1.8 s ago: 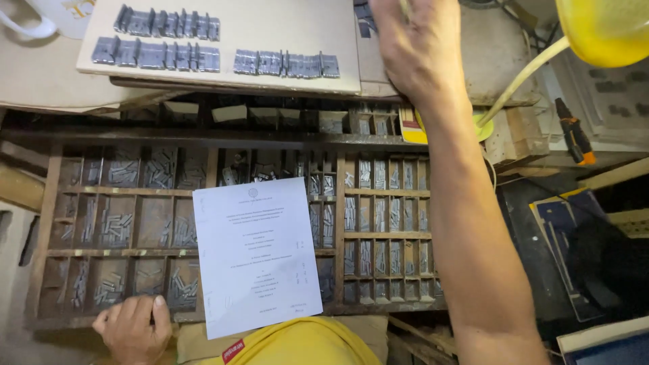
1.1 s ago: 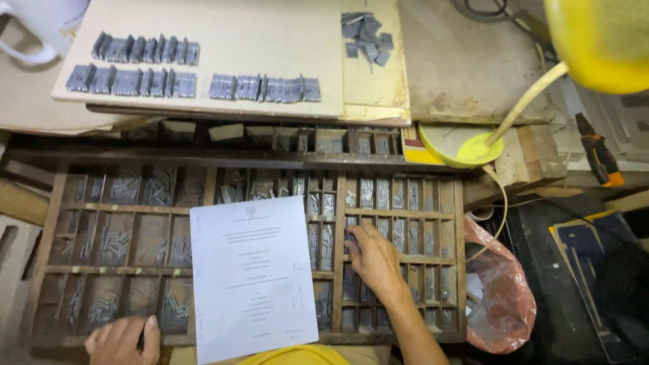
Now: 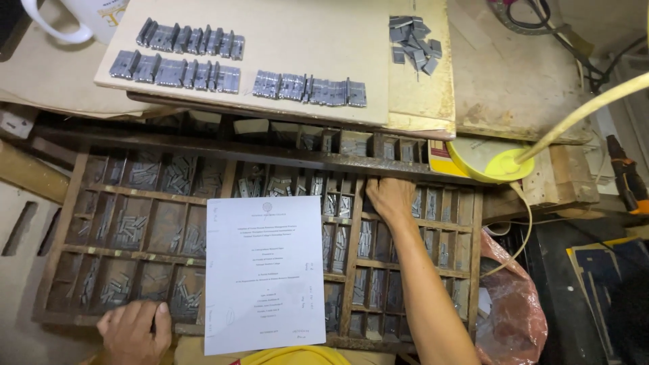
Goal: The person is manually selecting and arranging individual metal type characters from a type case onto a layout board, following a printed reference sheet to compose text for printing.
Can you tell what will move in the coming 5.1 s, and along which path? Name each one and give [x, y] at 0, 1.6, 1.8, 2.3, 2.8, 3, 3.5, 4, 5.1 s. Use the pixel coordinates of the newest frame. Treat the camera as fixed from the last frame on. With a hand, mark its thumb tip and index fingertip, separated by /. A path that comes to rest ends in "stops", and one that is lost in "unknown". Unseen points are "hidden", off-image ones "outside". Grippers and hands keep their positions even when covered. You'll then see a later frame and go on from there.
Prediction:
small bunch of metal type pieces: hidden hidden [376, 261] [354, 299] [350, 297] [349, 296] [346, 296] [345, 298] hidden
left hand: [159, 306]/[156, 318] [181, 259]/[180, 264] [221, 299]/[220, 295] [349, 310]/[353, 292] [342, 308]/[346, 296] [339, 303]/[344, 295] [338, 306]/[342, 294] [339, 310]/[342, 297] [196, 287]/[189, 260]
right hand: [373, 182]/[384, 195] [393, 222]/[386, 218] [390, 255]/[381, 255] [366, 291]/[352, 279] [358, 294]/[344, 288] [363, 302]/[354, 291] [361, 308]/[358, 292] [353, 309]/[355, 293] [323, 295]/[326, 277]

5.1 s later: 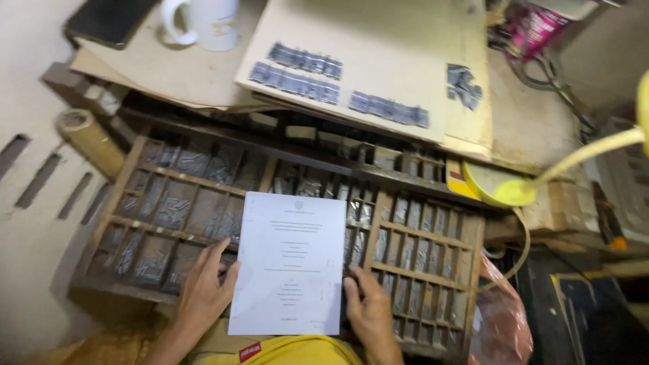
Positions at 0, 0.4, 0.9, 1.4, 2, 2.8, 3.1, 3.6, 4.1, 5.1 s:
printed reference sheet: [289, 264] [283, 271] [305, 262] [270, 236] [261, 251] stops
pile of flat metal spacers: [463, 86] [463, 86] [463, 86] [463, 86] [461, 79] [471, 133] [470, 142] [465, 134] hidden [461, 81]
left hand: [236, 264]/[228, 240] [246, 266]/[233, 234] [261, 265]/[263, 252] [233, 237]/[222, 223] [343, 223]/[349, 200] [441, 138]/[471, 138] [440, 135]/[473, 133] [440, 132]/[475, 128] [430, 128]/[465, 123] [208, 92]/[219, 74]
right hand: [348, 283]/[351, 268] [327, 282]/[351, 257] unknown

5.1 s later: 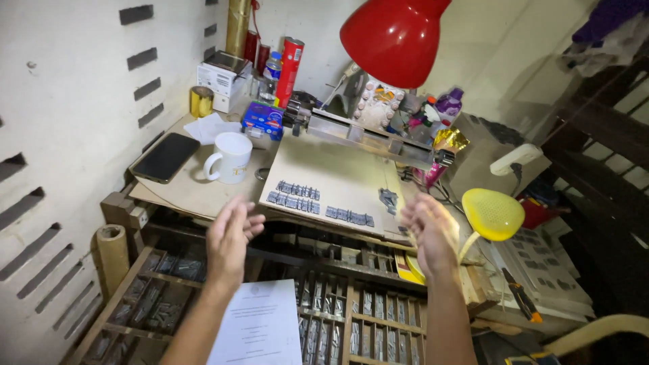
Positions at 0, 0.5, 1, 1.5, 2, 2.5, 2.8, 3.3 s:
board with three blocks of type: [327, 185] [323, 191] [325, 221] [297, 256] outside outside outside outside
left hand: [242, 208]/[244, 198] [258, 207]/[266, 196] [264, 251]/[277, 234] [196, 318]/[206, 286] outside outside outside outside
right hand: [423, 208]/[420, 196] [378, 227]/[381, 217] [373, 256]/[370, 245] [382, 343]/[361, 318] outside unknown

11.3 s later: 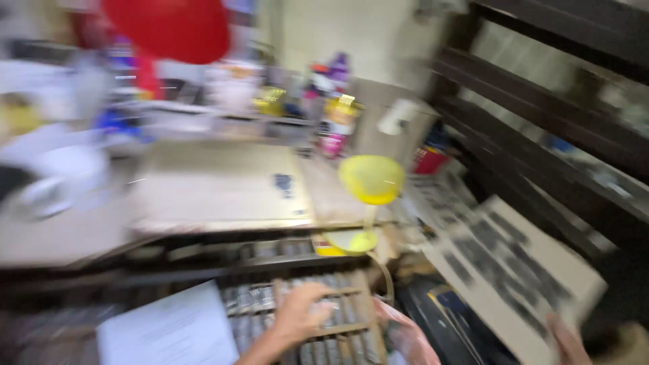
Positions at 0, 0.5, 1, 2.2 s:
board with many rows of type: hidden hidden [218, 317] [212, 225]

